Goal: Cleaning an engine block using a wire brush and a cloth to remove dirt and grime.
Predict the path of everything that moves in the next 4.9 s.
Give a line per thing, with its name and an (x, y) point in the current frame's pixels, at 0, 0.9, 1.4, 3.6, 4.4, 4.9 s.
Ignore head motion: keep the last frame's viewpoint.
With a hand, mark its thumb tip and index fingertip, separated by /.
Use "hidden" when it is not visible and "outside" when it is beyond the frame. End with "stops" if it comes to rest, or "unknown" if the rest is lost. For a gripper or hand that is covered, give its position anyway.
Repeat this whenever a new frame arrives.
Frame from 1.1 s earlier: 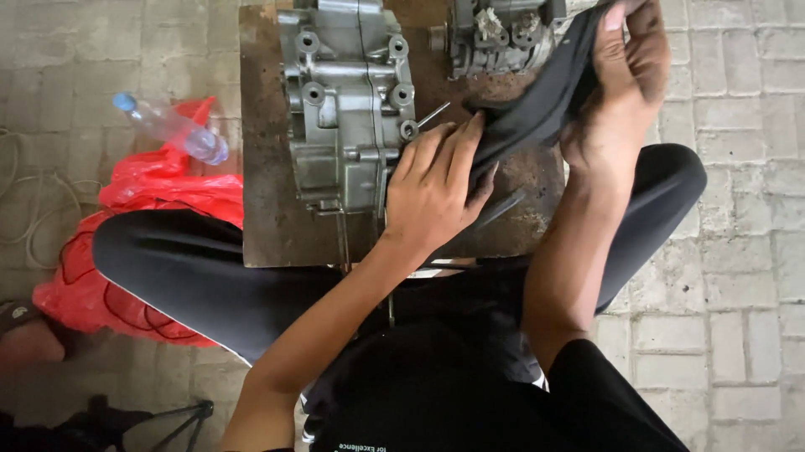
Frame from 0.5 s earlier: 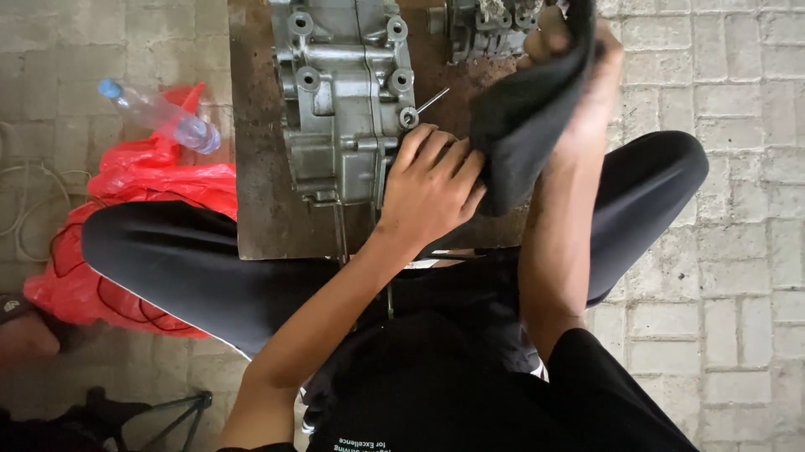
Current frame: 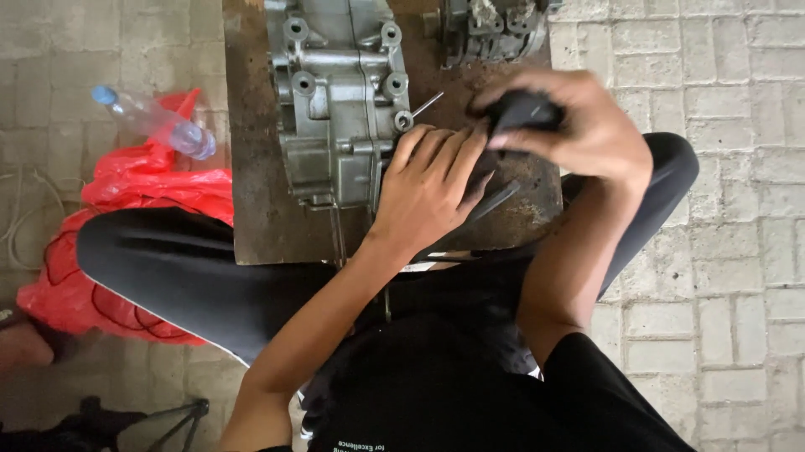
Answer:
black cloth: (522, 113) (559, 12) stops
thin metal scraper blade: hidden (524, 144) (524, 144) (524, 144) (524, 144) (539, 120)
left hand: (483, 165)/(479, 134) (437, 160)/(379, 81) (440, 164)/(402, 84) unknown
right hand: (494, 143)/(485, 99) (525, 90)/(544, 85) (507, 132)/(545, 106) (435, 247)/(461, 171) (515, 158)/(551, 144) (518, 148)/(544, 123)

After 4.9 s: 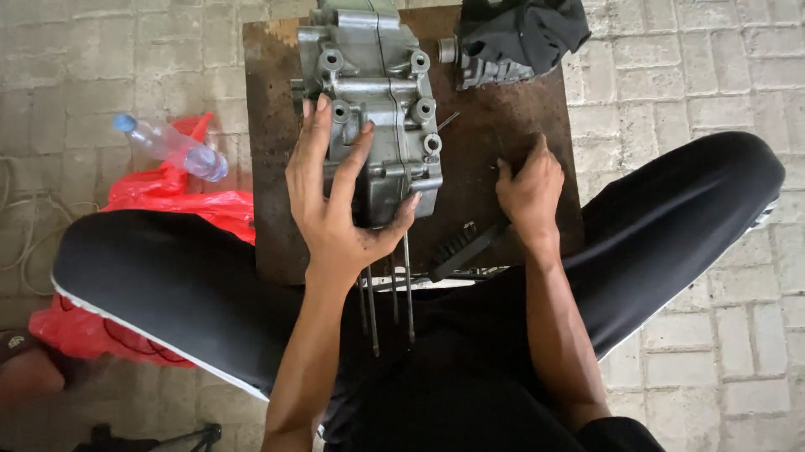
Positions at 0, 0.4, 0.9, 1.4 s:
thin metal scraper blade: (516, 132) (526, 113) (472, 172) (480, 166)
left hand: (418, 188)/(370, 125) (391, 180)/(378, 143) (390, 177)/(377, 141) (388, 175)/(373, 137)
right hand: (505, 162)/(529, 138) (530, 136)/(536, 128) (486, 178)/(490, 162) (470, 181)/(479, 168)

